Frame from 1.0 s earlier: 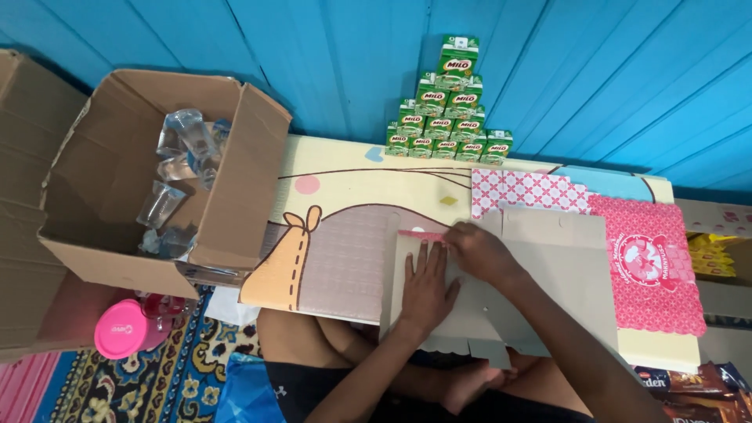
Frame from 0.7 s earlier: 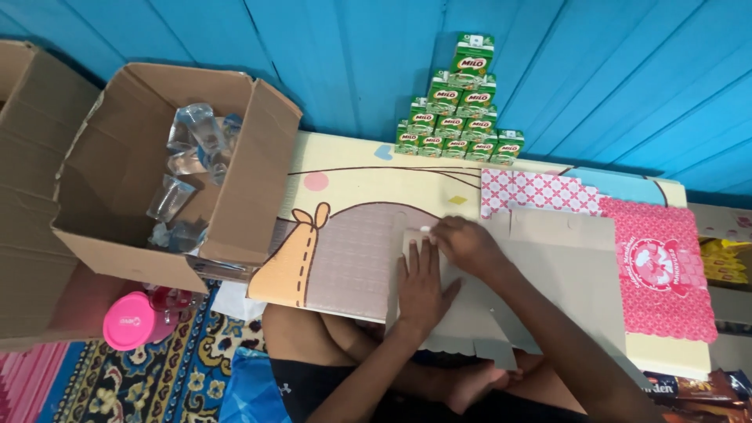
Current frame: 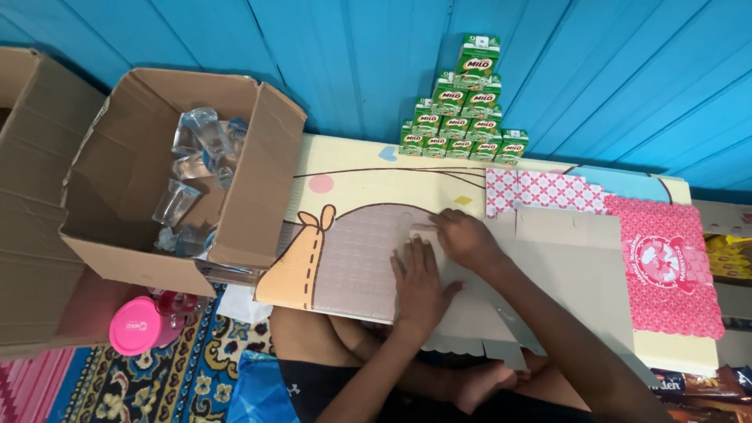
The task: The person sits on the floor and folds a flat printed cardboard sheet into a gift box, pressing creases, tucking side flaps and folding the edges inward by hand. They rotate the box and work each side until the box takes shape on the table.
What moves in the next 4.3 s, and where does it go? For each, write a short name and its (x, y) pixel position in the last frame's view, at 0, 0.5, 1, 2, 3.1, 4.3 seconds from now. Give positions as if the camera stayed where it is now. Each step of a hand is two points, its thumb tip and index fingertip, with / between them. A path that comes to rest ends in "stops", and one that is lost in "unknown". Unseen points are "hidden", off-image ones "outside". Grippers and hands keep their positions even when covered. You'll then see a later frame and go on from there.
left hand: (464, 285)/(428, 246) (460, 289)/(426, 247) (457, 288)/(433, 248) (453, 285)/(442, 243) (463, 286)/(476, 254) (458, 283)/(467, 252)
right hand: (439, 232)/(434, 227) (427, 239)/(427, 238) (439, 242)/(443, 240) (463, 241)/(456, 238) (484, 241)/(474, 227) (474, 244)/(464, 238)

